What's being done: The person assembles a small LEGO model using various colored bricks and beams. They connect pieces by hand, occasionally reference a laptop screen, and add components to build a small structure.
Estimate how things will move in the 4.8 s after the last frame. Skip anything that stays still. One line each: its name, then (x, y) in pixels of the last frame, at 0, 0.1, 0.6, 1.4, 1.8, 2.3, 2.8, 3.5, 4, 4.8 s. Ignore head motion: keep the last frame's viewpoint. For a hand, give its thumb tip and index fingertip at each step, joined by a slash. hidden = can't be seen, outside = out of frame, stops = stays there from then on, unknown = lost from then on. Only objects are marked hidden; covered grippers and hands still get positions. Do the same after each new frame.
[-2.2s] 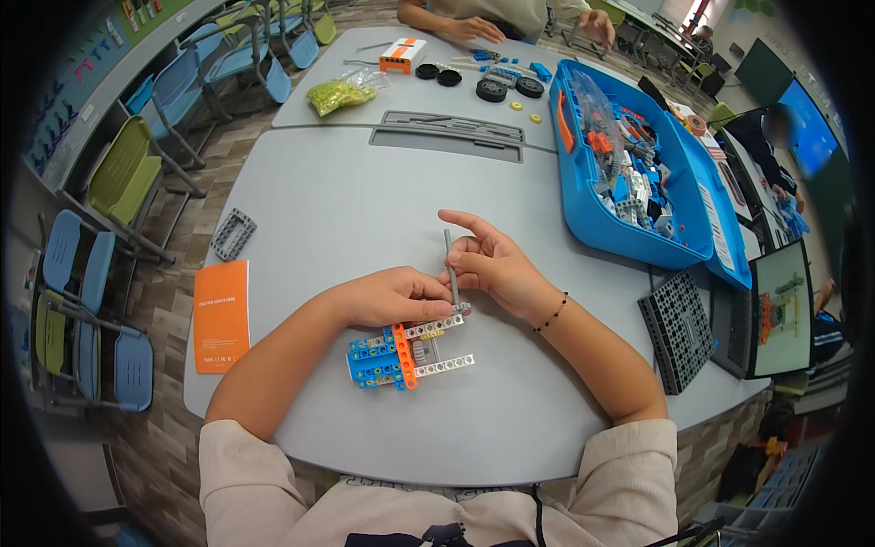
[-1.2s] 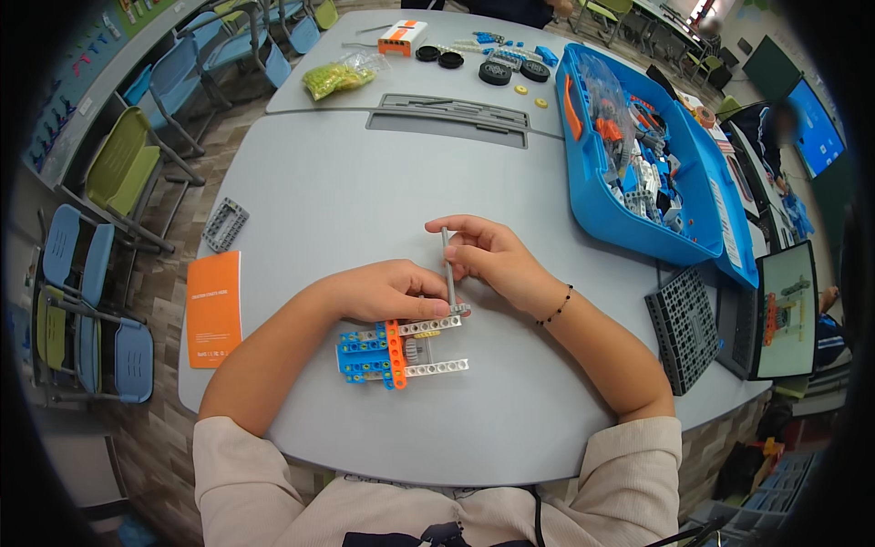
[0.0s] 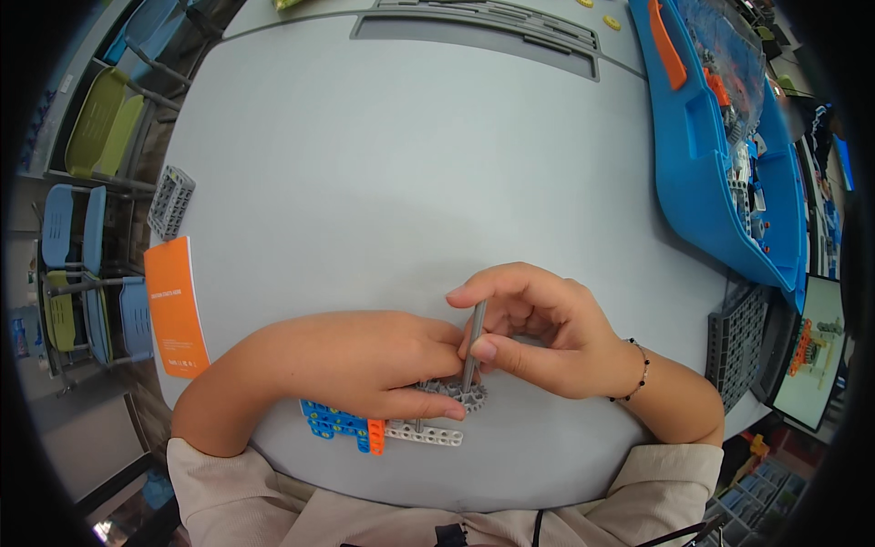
blue, orange and white LEGO model: (377, 429) (376, 430) (377, 420) (381, 418) (379, 412) (382, 404) (382, 398) (447, 304) (470, 302) (433, 281)
long gray axle: (473, 342) (474, 340) (466, 328) (466, 339) (463, 354) (464, 360) (467, 368) (510, 291) (521, 299) (518, 257)
left hand: (460, 418)/(438, 392) (460, 420)/(445, 392) (447, 408)/(454, 376) (450, 400)/(465, 368) (460, 388)/(451, 368) (461, 368)/(444, 355) (465, 357)/(445, 351) (449, 345)/(498, 244) (461, 335)/(503, 261) (468, 310)/(447, 215)
right hand: (478, 351)/(451, 298) (480, 351)/(453, 299) (483, 422)/(456, 253) (470, 394)/(460, 287) (483, 434)/(460, 292) (461, 427)/(458, 297) (462, 415)/(460, 313) (481, 337)/(512, 227) (492, 349)/(525, 240) (439, 343)/(459, 236)

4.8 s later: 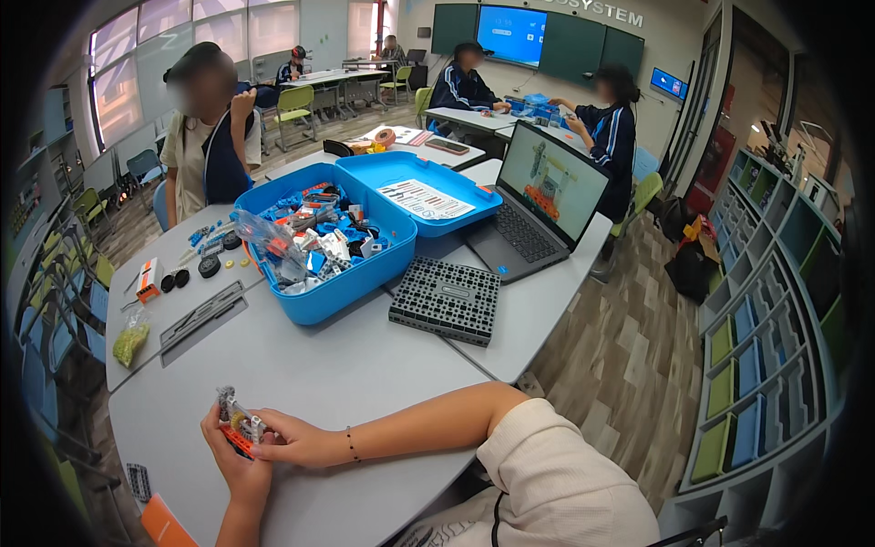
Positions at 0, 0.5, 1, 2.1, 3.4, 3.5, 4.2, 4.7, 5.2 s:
blue, orange and white LEGO model: (238, 432) (253, 426) (268, 441) (284, 440) (288, 430) stops
long gray axle: (253, 400) (238, 390) (234, 405) (257, 406) (262, 400) stops
small red and white candy packet: hidden hidden hidden hidden hidden hidden hidden (159, 381) (213, 366)
left hand: (265, 437)/(218, 404) (249, 443)/(209, 406) (216, 425)/(214, 416) (243, 428)/(239, 422) (184, 371)/(172, 363) (163, 363)/(149, 355) (144, 381)/(142, 382) (162, 389)/(155, 386) (216, 379)/(206, 369)
right hand: (256, 452)/(238, 413) (253, 410)/(236, 405) (251, 411)/(238, 426) (269, 386)/(255, 420) (273, 369)/(251, 403) (273, 369)/(252, 403) (276, 365)/(255, 400) (275, 380)/(271, 387) (273, 374)/(267, 370)

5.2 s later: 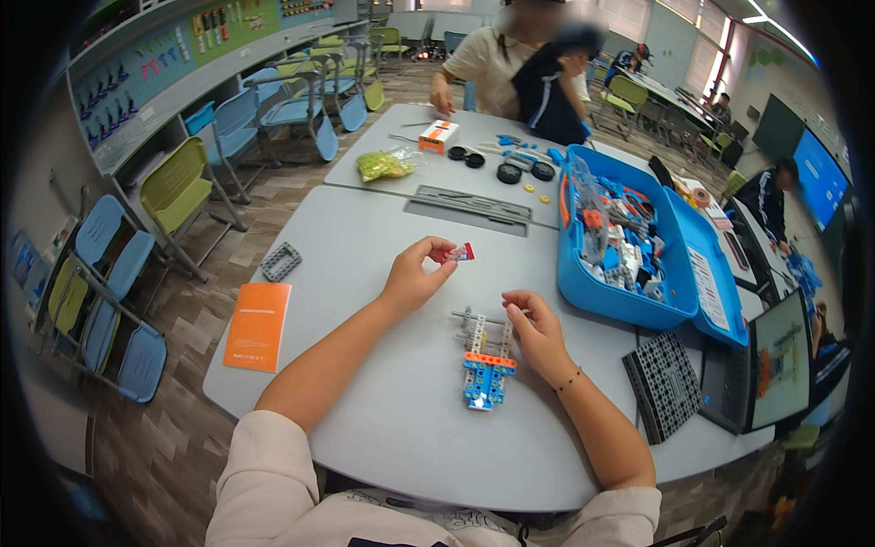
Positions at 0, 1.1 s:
small red and white candy packet: (459, 253) (528, 312)
left hand: (452, 264)/(450, 249) (499, 311)/(500, 318)
right hand: (509, 309)/(503, 299) (545, 321)/(539, 310)

